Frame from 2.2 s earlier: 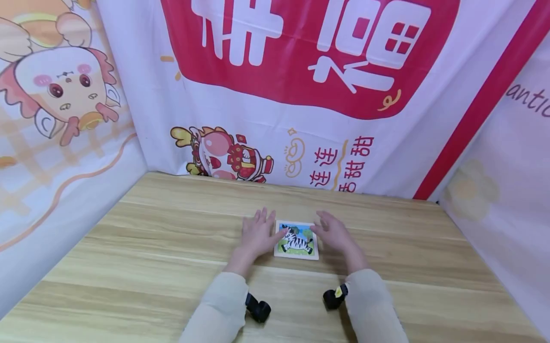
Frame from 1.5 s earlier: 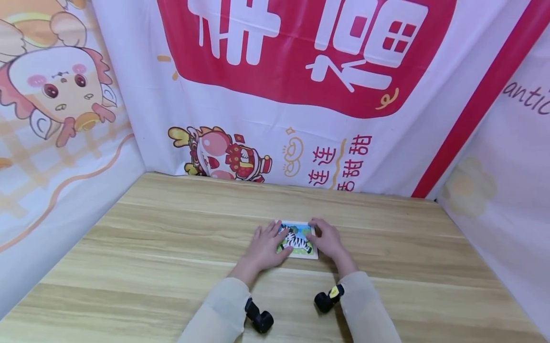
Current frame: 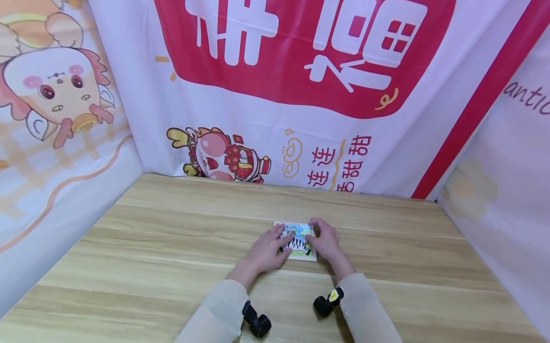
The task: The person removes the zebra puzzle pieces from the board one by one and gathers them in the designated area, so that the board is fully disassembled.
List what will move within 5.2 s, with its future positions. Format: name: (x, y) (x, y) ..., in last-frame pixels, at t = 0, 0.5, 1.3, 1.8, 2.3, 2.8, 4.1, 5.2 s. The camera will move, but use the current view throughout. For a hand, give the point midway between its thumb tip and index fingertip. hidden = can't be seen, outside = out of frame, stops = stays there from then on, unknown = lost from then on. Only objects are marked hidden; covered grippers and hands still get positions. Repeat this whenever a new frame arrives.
light blue and green puzzle piece: (305, 229) (305, 228) (305, 228) (304, 228) (305, 228) (304, 228) (306, 229) (341, 218)
right hand: (303, 228) (304, 228) (303, 227) (303, 227) (303, 227) (303, 227) (304, 227) (341, 217)

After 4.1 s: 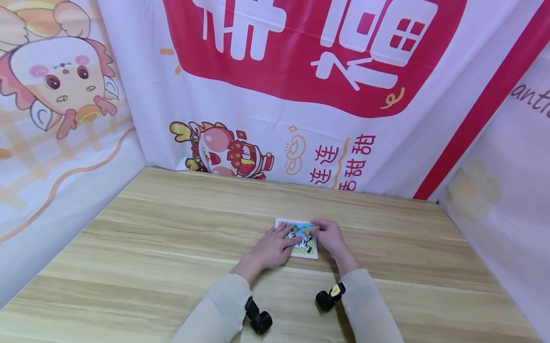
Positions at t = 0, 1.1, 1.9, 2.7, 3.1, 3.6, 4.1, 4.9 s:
light blue and green puzzle piece: (308, 227) (344, 217) (384, 227) (386, 233) stops
right hand: (306, 225) (344, 216) (384, 225) (386, 230) (387, 231) (387, 230) (380, 223) (324, 215)

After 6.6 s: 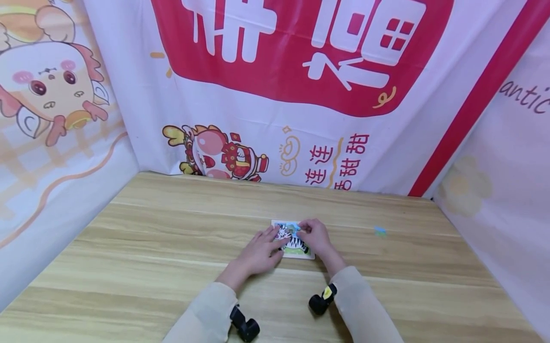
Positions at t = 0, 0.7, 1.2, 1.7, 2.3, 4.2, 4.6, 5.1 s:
blue puzzle piece with dark patch: (292, 228) (292, 227) (292, 227) (292, 227) (293, 226) (355, 214) (367, 219) (368, 225)
right hand: (293, 229) (292, 224) (291, 226) (291, 225) (292, 224) (354, 214) (365, 218) (367, 226)

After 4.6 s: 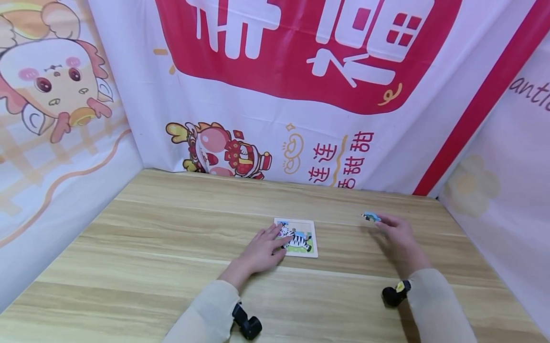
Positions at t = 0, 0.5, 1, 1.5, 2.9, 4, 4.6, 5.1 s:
blue puzzle piece with dark patch: (371, 218) (372, 224) (369, 228) stops
right hand: (369, 217) (371, 225) (367, 227) (366, 228) (365, 217) (309, 210) (291, 219) (287, 223)

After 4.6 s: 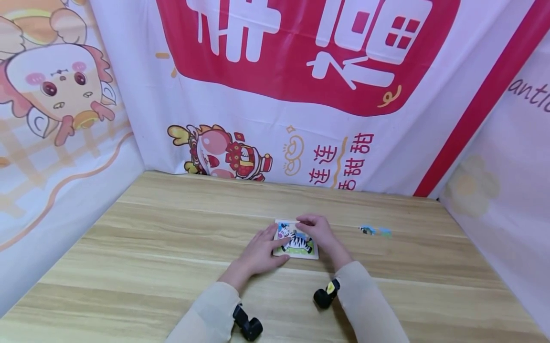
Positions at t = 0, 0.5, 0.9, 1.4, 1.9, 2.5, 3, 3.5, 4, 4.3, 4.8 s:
right hand: (292, 220) (288, 224) (285, 227) (284, 229) (284, 229) (284, 229) (284, 229) (283, 227) stops

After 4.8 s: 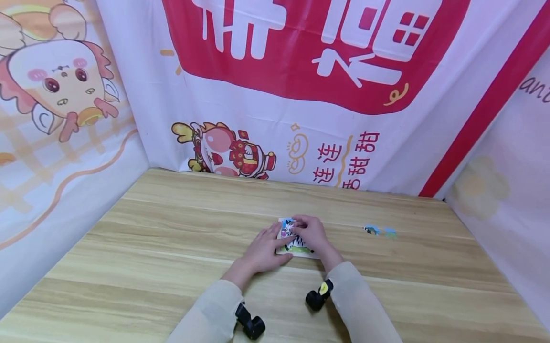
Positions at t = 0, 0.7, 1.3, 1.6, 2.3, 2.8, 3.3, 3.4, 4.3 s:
blue and white zebra head puzzle piece: (288, 224) (307, 218) (337, 211) (349, 215) (352, 225) (351, 226) (351, 226) (352, 226) hidden
right hand: (287, 223) (307, 216) (336, 209) (348, 213) (352, 223) (351, 225) (351, 224) (351, 224) (332, 223)

